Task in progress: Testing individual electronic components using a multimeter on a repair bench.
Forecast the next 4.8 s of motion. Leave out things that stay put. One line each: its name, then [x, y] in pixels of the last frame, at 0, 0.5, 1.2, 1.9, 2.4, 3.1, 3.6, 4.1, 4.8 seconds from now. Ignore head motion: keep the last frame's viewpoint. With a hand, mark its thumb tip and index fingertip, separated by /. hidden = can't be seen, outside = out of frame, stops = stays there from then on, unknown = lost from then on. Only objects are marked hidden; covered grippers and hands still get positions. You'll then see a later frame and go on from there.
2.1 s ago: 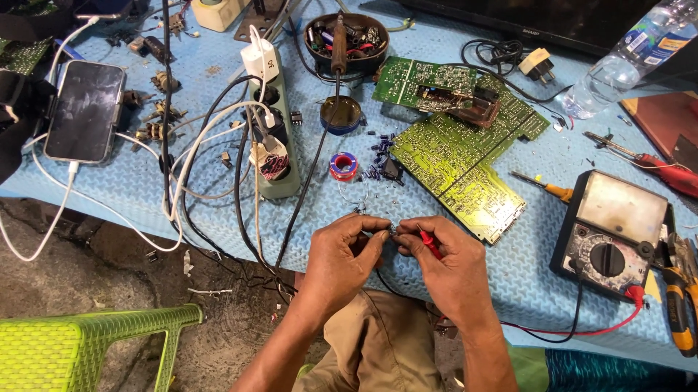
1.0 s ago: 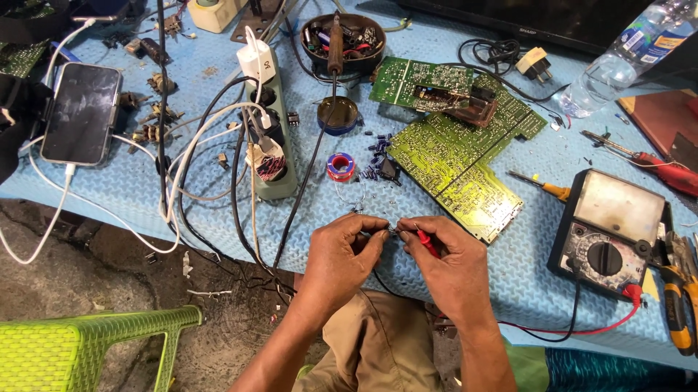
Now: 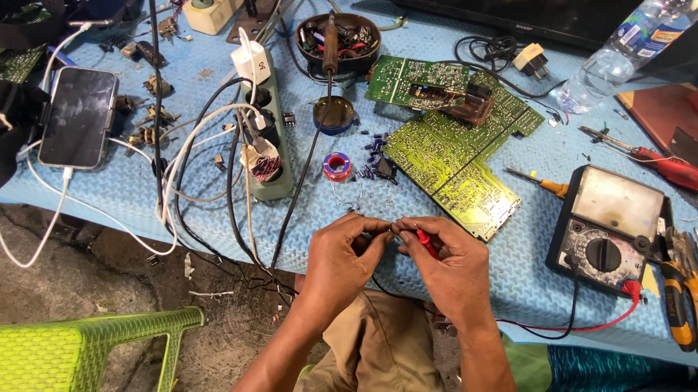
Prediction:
red multimeter probe: [428, 243] [426, 247] [426, 247] [422, 243] [434, 250] [438, 241] [413, 250] [406, 249] [416, 247]
black multimeter probe: [363, 240] [362, 241] [364, 240] [359, 239] [361, 238] [347, 237] [336, 230] [325, 238] [337, 245]
tiny black electronic component: [394, 229] [391, 229] [393, 228] [397, 227] [401, 227] [382, 222] [354, 216] [359, 217] hidden
left hand: [385, 236]/[392, 228] [388, 235]/[392, 226] [388, 232]/[394, 227] [390, 230]/[393, 228] [392, 231]/[395, 230] [373, 224]/[375, 223] [347, 222]/[345, 218] [351, 223]/[347, 217] [364, 230]/[366, 225]
right hand: [403, 237]/[401, 226] [405, 240]/[400, 226] [404, 240]/[401, 224] [407, 238]/[401, 224] [409, 236]/[403, 224] [412, 231]/[409, 214] [389, 249]/[391, 234] [386, 243]/[384, 237] [386, 244]/[379, 239]

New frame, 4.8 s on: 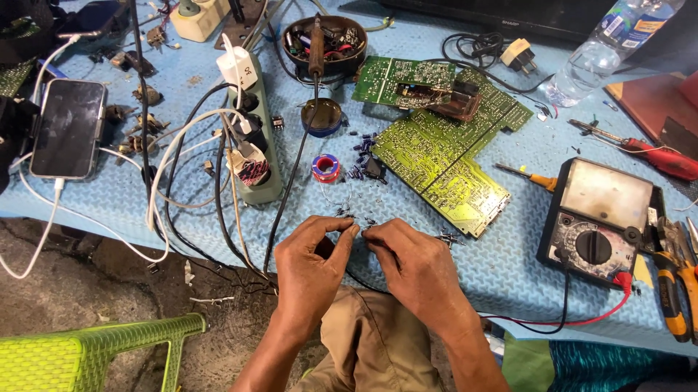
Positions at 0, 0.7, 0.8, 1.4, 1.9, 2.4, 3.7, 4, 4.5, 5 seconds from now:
red multimeter probe: [405, 246] [415, 244] [424, 243] [441, 249] [433, 240] [425, 244] [408, 247] stops
black multimeter probe: [325, 246] [346, 244] [346, 242] [361, 244] [354, 240] [356, 244] [350, 241] stops
tiny black electronic component: [361, 230] [384, 231] [383, 231] [404, 230] [388, 224] [393, 232] [383, 225] [386, 230] [385, 227] [381, 228]
left hand: [352, 230]/[354, 225] [377, 235]/[377, 233] [376, 230]/[377, 229] [397, 236]/[398, 232] [385, 234]/[389, 224] [389, 239]/[393, 230] [376, 229]/[378, 229] [378, 229]/[378, 230] [377, 231]/[378, 231] [372, 231]/[370, 230]
right hand: [375, 243]/[367, 238] [394, 239]/[397, 223] [401, 236]/[409, 219] [412, 244]/[421, 246] [407, 237]/[407, 228] [399, 239]/[400, 233] [391, 242]/[385, 222] [395, 241]/[387, 228] [396, 238]/[388, 226] [393, 239]/[390, 217]

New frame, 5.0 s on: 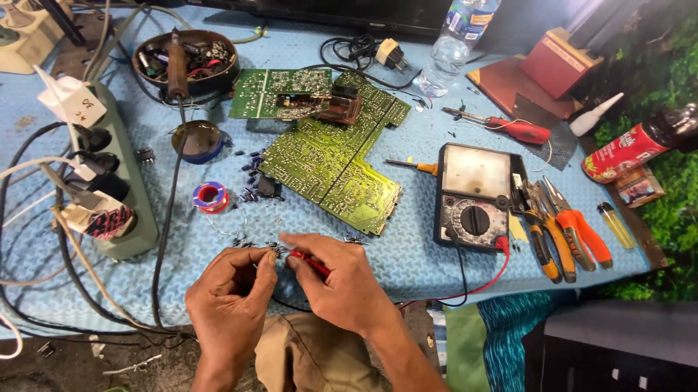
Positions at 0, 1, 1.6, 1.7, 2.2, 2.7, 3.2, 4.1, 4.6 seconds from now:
red multimeter probe: [312, 262] [315, 247] [303, 250] [303, 250] [317, 250] [315, 247] [311, 245] [315, 256] [313, 263]
black multimeter probe: [245, 278] [213, 270] [206, 277] [208, 278] [226, 275] [230, 276] [239, 274] stops
tiny black electronic component: [279, 252] [231, 246] [233, 247] hidden hidden hidden hidden hidden hidden
tiny black electronic component: hidden hidden hidden hidden [251, 247] [263, 249] [271, 247] [282, 250] [278, 252]
left hand: [269, 257]/[268, 256] [223, 248]/[224, 241] [228, 258]/[225, 237] [234, 255]/[229, 236] [248, 252]/[250, 239] [254, 253]/[255, 241] [263, 258]/[262, 243] [275, 259]/[280, 253] [269, 255]/[272, 256]
right hand: [291, 260]/[284, 239] [296, 253]/[290, 243] [293, 252]/[299, 251] [292, 251]/[300, 250] [303, 244]/[299, 240] [297, 246]/[298, 241] [296, 244]/[303, 244] [290, 256]/[290, 251] [288, 259]/[284, 245]

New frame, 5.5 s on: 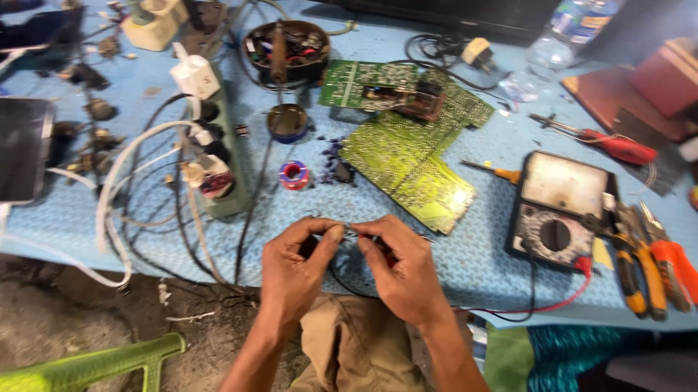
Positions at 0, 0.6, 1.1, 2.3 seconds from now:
red multimeter probe: [384, 249] [389, 253] [388, 253] [371, 244]
black multimeter probe: [310, 245] [311, 244] [313, 247] [275, 269]
left hand: [339, 230]/[342, 233] [340, 232]/[344, 233] [342, 234]/[345, 235] [298, 250]/[303, 245]
right hand: [361, 240]/[352, 230] [361, 242]/[353, 230] [360, 242]/[356, 234] [342, 241]/[337, 231]

